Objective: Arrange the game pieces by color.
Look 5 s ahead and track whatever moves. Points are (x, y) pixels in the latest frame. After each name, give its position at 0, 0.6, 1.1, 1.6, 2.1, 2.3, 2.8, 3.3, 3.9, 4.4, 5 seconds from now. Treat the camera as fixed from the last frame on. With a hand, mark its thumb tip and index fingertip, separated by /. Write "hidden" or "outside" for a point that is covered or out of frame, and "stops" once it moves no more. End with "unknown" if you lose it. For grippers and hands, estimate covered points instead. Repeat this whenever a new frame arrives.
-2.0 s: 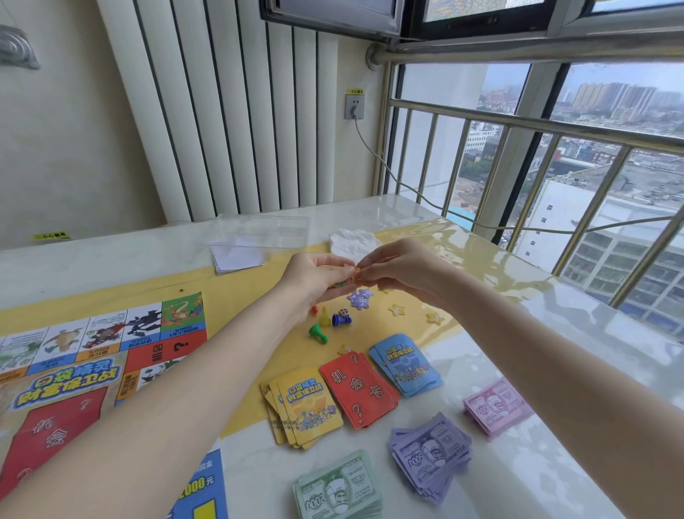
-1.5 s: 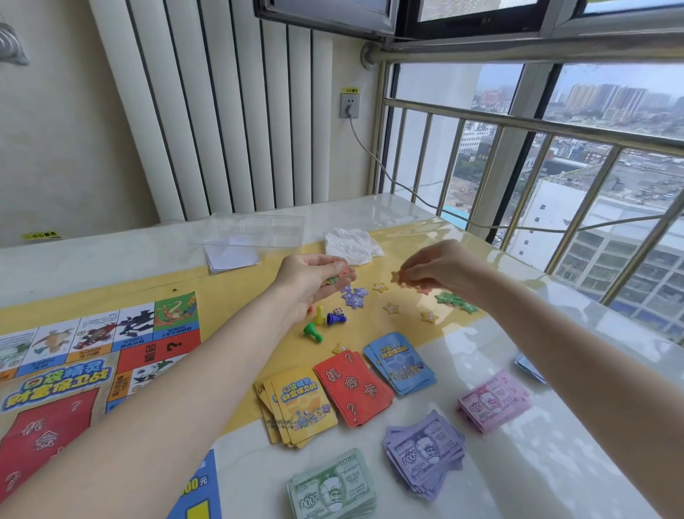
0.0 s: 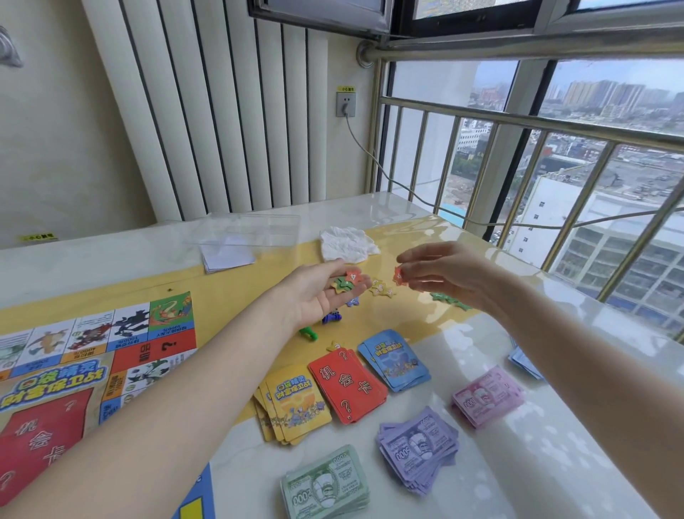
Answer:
red star token: (352, 277) (361, 272) (381, 275) (406, 276) hidden hidden hidden hidden hidden hidden hidden
green star tokens: (341, 285) (346, 285) (357, 289) (346, 273) (362, 275) (374, 262) (397, 264) (396, 265) hidden hidden hidden
yellow star token: hidden hidden hidden hidden hidden hidden hidden (343, 272) (311, 264) (359, 272) hidden
left hand: (348, 263)/(363, 275) (360, 280)/(365, 275) (375, 280)/(376, 276) (343, 276)/(356, 265) (362, 275)/(371, 267) (370, 268)/(379, 256) (389, 265)/(390, 258) (344, 275)/(357, 259) (314, 257)/(324, 252) (351, 234)/(376, 260) (371, 219)/(386, 245)
right hand: (403, 275)/(400, 265) (412, 271)/(404, 269) (381, 265)/(380, 272) (411, 276)/(412, 273) (373, 276)/(372, 276) (380, 259)/(373, 253) (400, 264)/(399, 262) (398, 264)/(398, 258) (343, 293)/(348, 296) (371, 266)/(365, 259) (383, 255)/(379, 251)

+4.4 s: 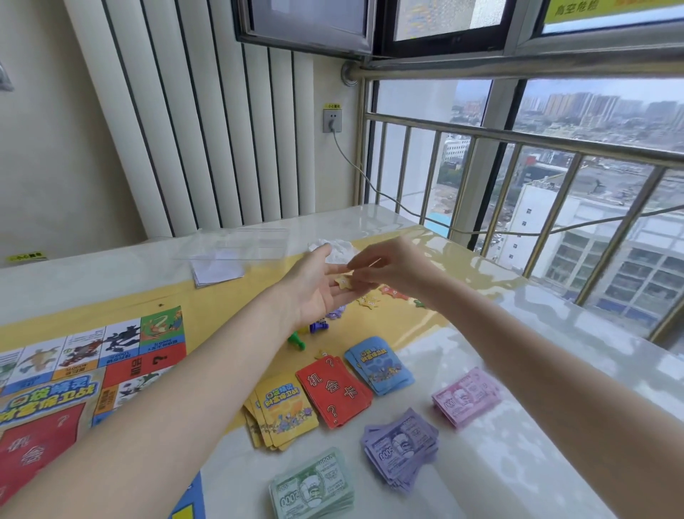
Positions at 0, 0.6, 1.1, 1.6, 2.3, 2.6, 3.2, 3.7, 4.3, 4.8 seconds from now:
pile of purple star tokens: (336, 312) (336, 312) (337, 306) (336, 307) (372, 328) (390, 332) (408, 321) hidden hidden (416, 326)
left hand: (335, 246)/(360, 270) (354, 231)/(369, 256) (346, 303)/(343, 279) (342, 314)/(343, 291) (377, 330)/(376, 314) (401, 328)/(398, 316) (362, 279)/(374, 280) (317, 342)/(311, 329) (334, 391)/(321, 332) (339, 329)/(335, 314)
right hand: (354, 276)/(349, 270) (366, 266)/(362, 261) (369, 281)/(364, 274) (418, 290)/(415, 288) (415, 299)/(412, 288) (427, 297)/(422, 290) (398, 332)/(387, 322) (342, 360)/(316, 332) (376, 332)/(318, 344) (396, 291)/(354, 283)

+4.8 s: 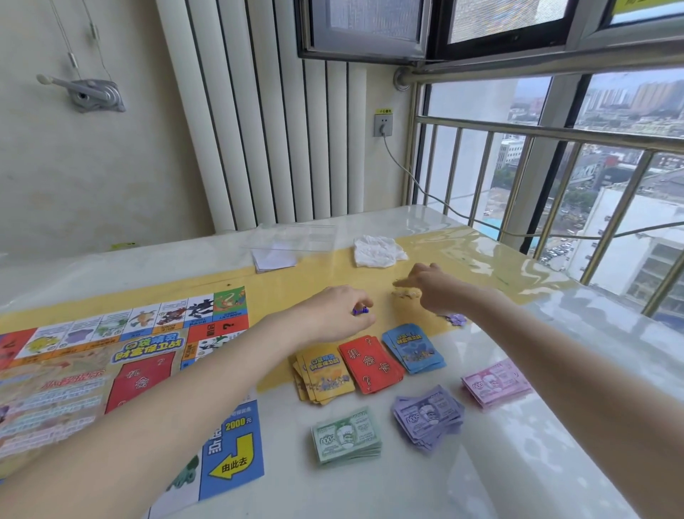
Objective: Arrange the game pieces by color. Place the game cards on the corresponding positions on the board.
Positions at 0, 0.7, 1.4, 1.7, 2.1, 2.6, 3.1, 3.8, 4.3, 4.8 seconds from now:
red chance card deck: (371, 364) (371, 364) (372, 365) (372, 359) (334, 289) (117, 309) (43, 320) (129, 388) (126, 396) (126, 396)
left hand: (377, 311)/(374, 300) (358, 315)/(372, 309) (356, 359)/(349, 324) (337, 380)/(338, 334) (328, 280)/(345, 286) (102, 254)/(167, 273) (47, 312)/(100, 305) (122, 425)/(133, 381) (169, 354)/(181, 333) (256, 343)/(268, 331)
right hand: (434, 283)/(395, 275) (455, 280)/(429, 280) (381, 368)/(347, 318) (379, 386)/(355, 339) (342, 304)/(325, 288) (124, 356)/(136, 293) (72, 363)/(83, 311) (135, 412)/(139, 379) (233, 322)/(217, 320) (324, 401)/(304, 348)

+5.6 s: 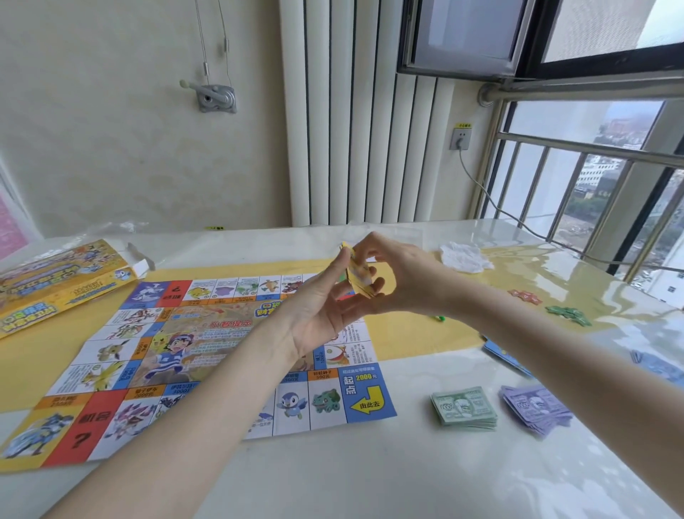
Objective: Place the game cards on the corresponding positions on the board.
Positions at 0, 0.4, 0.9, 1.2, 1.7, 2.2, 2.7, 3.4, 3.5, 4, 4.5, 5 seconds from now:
yellow card deck: (358, 272) (332, 270) (324, 273) (307, 293) (320, 267) (315, 229) (244, 235) (241, 250) (250, 255) (246, 279) (245, 275) (197, 259)
yellow character card with reddish creature: hidden hidden hidden (333, 286) (349, 272) (336, 251) (295, 242) (289, 266) stops
yellow character card with green creature: hidden hidden hidden hidden hidden hidden hidden hidden hidden (300, 241) (269, 279) (300, 260)
left hand: (357, 250)/(375, 261) (325, 247)/(352, 255) (324, 277)/(340, 272) (301, 284)/(313, 282) (327, 274)/(335, 268) (316, 240)/(323, 233) (246, 238)/(253, 230) (245, 256)/(251, 249) (253, 258)/(258, 250) (249, 274)/(263, 274) (246, 270)/(265, 273) (192, 253)/(210, 252)
right hand: (354, 310)/(357, 266) (322, 299)/(330, 267) (329, 297)/(323, 273) (345, 278)/(337, 277) (363, 265)/(360, 247) (347, 248)/(347, 232) (296, 240)/(297, 231) (289, 238)/(292, 238) (279, 225)/(279, 235) (297, 238)/(297, 235) (272, 293)/(274, 260) (300, 254)/(297, 253)

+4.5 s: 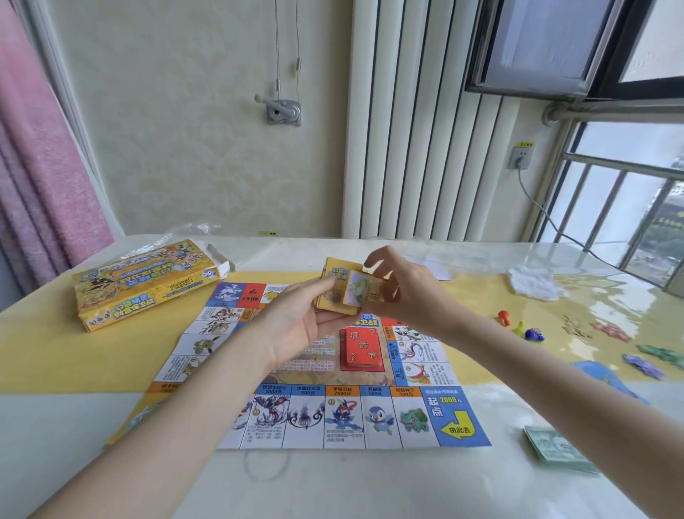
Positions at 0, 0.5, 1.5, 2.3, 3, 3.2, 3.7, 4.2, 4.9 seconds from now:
yellow card deck: (337, 285) (290, 266) (283, 265) (289, 280) (303, 277) (301, 256) (250, 261) (246, 267) (192, 266)
yellow character card with green creature: (364, 291) (386, 274) (316, 272) stops
yellow character card with yellow bird: hidden hidden hidden (335, 261) (321, 264) (316, 260) (288, 259) (270, 261) (186, 277)
left hand: (340, 280)/(355, 284) (286, 260)/(302, 260) (280, 261)/(292, 261) (294, 272)/(299, 274) (314, 271)/(324, 273) (310, 255)/(319, 259) (250, 259)/(256, 257) (246, 264)/(252, 260) (188, 265)/(193, 263)
right hand: (362, 305)/(365, 272) (382, 267)/(380, 267) (314, 275)/(305, 265) (342, 260)/(341, 259) (341, 259)/(338, 268) (335, 266)/(338, 265) (299, 270)/(309, 253) (292, 272)/(293, 256) (221, 287)/(222, 278)

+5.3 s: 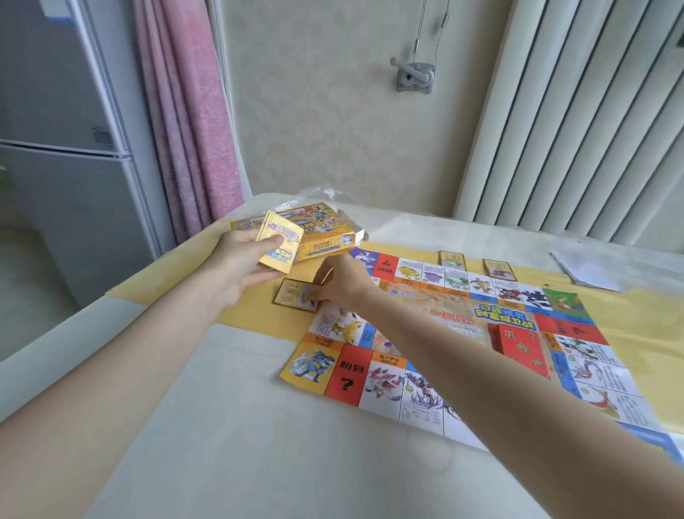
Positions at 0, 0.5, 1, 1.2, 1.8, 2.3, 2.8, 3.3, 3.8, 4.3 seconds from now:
yellow card deck: (279, 241) (295, 252) (316, 248) (309, 264) (318, 272) (374, 257) (412, 271) (406, 228) (384, 234) (378, 243)
yellow character card with yellow bird: (297, 295) (309, 305) stops
yellow character card with yellow creature: hidden hidden hidden hidden hidden (386, 277) (445, 277) (441, 236) (434, 221) (411, 244)
left hand: (284, 239)/(288, 236) (300, 252)/(293, 248) (321, 248)/(312, 244) (315, 263)/(310, 260) (324, 269)/(322, 266) (378, 263)/(380, 261) (419, 268)/(429, 270) (412, 236)/(419, 233) (381, 235)/(385, 231) (378, 244)/(379, 239)
right hand: (308, 296)/(317, 285) (337, 307)/(350, 274) (341, 319)/(347, 280) (337, 316)/(346, 280) (386, 280)/(377, 286) (395, 274)/(400, 265) (451, 269)/(465, 282) (451, 256)/(453, 255) (436, 235)/(441, 227) (413, 246)/(411, 235)

